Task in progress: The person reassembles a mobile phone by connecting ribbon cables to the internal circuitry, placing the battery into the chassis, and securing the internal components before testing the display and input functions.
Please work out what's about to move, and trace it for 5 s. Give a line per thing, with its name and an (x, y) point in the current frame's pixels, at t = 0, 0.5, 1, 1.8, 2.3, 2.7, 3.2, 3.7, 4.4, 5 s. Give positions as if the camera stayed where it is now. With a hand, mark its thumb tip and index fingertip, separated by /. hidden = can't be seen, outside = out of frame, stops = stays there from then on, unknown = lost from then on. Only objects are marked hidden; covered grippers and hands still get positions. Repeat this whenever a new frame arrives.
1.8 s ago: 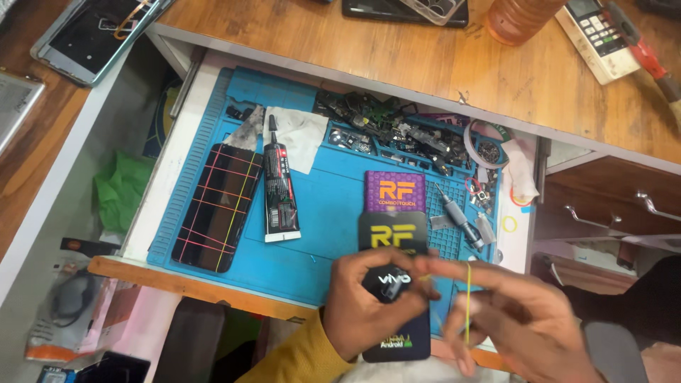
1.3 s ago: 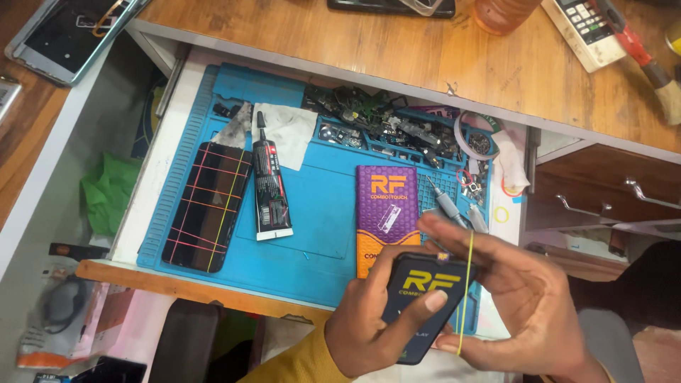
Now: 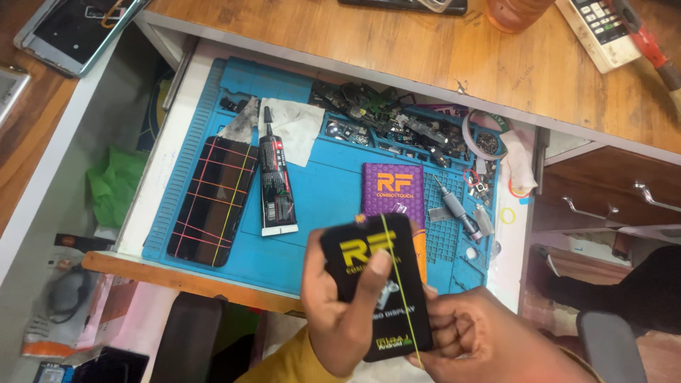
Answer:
black phone with RF-branded screen film: (378, 287) (369, 272) (367, 270) (418, 325) (412, 324) (376, 289) (390, 248) (413, 303) (384, 285) (370, 274)
yellow rubber band: (400, 287) (385, 272) (385, 268) (431, 334) (425, 330) (395, 289) (399, 231) (406, 285) (368, 276) (351, 260)
left hand: (383, 259)/(367, 234) (365, 225)/(357, 211) (367, 228)/(356, 208) (440, 302)/(422, 283) (437, 289)/(425, 280) (371, 233)/(373, 219) (285, 227)/(322, 197) (433, 319)/(438, 254) (411, 264)/(408, 226) (389, 245)/(349, 181)
right hand: (415, 365)/(412, 344) (421, 354)/(382, 330) (421, 340)/(384, 281) (476, 281)/(467, 270) (476, 268)/(462, 257) (442, 279)/(415, 260) (441, 282)/(428, 263) (447, 269)/(436, 266) (553, 172)/(566, 152) (536, 189)/(542, 186)

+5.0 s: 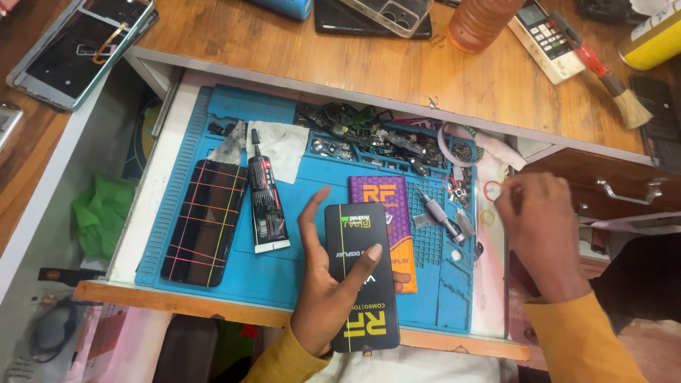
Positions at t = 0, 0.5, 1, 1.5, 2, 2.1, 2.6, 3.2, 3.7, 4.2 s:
black phone with RF-branded screen film: (362, 278) (351, 270) (362, 287) (400, 308) (414, 323) (412, 319) (378, 305) (369, 291) (379, 294) (380, 229)
yellow rubber band: (344, 266) (332, 241) (344, 279) (388, 292) (400, 325) (393, 324) (354, 297) (351, 279) (360, 269) (362, 240)
yellow rubber band: hidden (397, 265) (479, 302) (443, 292) (449, 313) (446, 311) (404, 308) (391, 285) (401, 286) (397, 219)
left hand: (378, 249)/(336, 192) (385, 265)/(380, 264) (400, 296)/(383, 252) (415, 302)/(406, 267) (419, 339)/(417, 298) (419, 337)/(410, 296) (385, 296)/(371, 264) (376, 258)/(368, 244) (379, 260)/(378, 250) (350, 192)/(358, 174)
right hand: (506, 190)/(511, 187) (410, 272)/(401, 277) (459, 334)/(424, 282) (436, 351)/(411, 230) (431, 369)/(401, 284) (423, 368)/(411, 283) (414, 379)/(391, 349) (417, 358)/(392, 300) (415, 321)/(412, 288) (441, 247)/(425, 236)

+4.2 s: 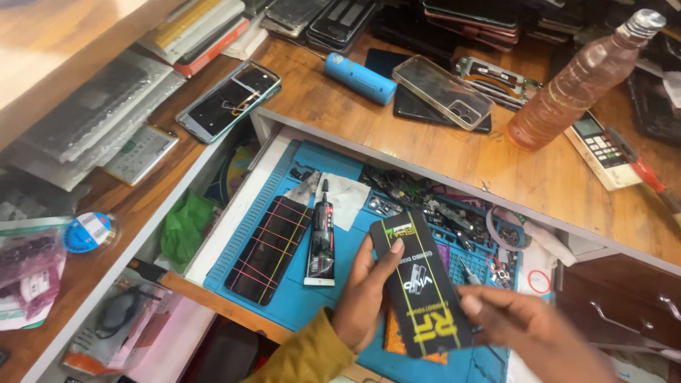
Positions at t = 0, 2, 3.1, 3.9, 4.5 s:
black phone with RF-branded screen film: (419, 283) (409, 277) (399, 244) stops
yellow rubber band: (402, 289) (397, 282) (393, 246) stops
yellow rubber band: (436, 277) (419, 271) (409, 234) stops
smartphone with lit screen in a case: hidden (492, 49) (433, 297) stops
left hand: (399, 243)/(407, 229) (359, 227)/(390, 222) (391, 278)/(432, 248) (394, 285)/(429, 246) (392, 282)/(424, 254)
right hand: (476, 313)/(461, 301) (535, 18)/(519, 12) (468, 296)/(466, 238) (436, 323)/(479, 235) (448, 314)/(479, 233)

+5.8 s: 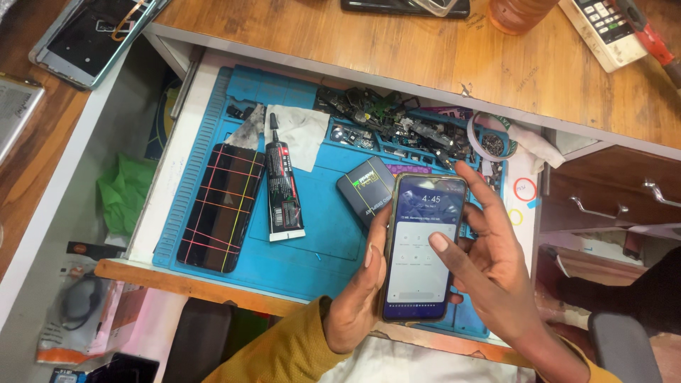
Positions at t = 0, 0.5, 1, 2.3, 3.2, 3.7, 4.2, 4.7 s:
smartphone with lit screen in a case: (424, 248) (421, 247) (421, 250) (422, 250) (424, 255) (429, 256) (434, 258) (434, 260)
left hand: (368, 245)/(411, 190) (363, 253)/(404, 188) (363, 251)/(407, 194) (366, 248)/(407, 193) (370, 255)/(412, 197) (379, 260)/(418, 201) (381, 264)/(419, 204) (380, 256)/(425, 207)
right hand: (435, 242)/(464, 166) (463, 229)/(463, 169) (474, 227)/(464, 179) (461, 239)/(460, 173) (462, 238)/(469, 184) (469, 234)/(473, 190) (460, 237)/(475, 192) (466, 228)/(475, 192)

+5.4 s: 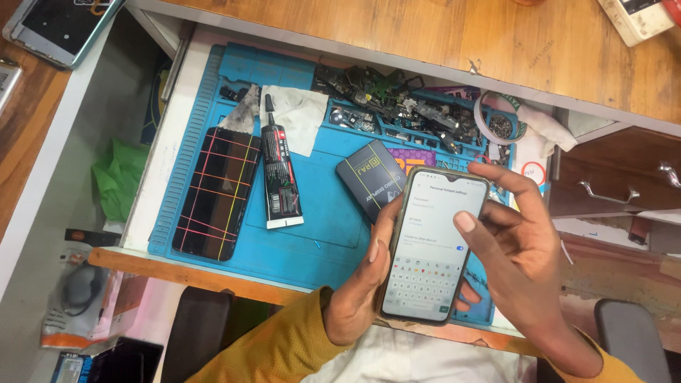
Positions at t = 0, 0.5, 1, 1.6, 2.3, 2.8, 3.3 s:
smartphone with lit screen in a case: (433, 246) (435, 247) (415, 231) (413, 229) (421, 232) (426, 226) (428, 225)
left hand: (375, 244)/(418, 186) (378, 245)/(425, 189) (349, 231)/(400, 177) (344, 227)/(401, 171) (392, 263)/(399, 168) (385, 271)/(403, 177) (395, 248)/(403, 175)
right hand: (464, 221)/(477, 172) (478, 215)/(479, 174) (456, 263)/(468, 146) (434, 289)/(464, 148) (445, 291)/(467, 148) (451, 290)/(475, 141) (448, 287)/(479, 139)

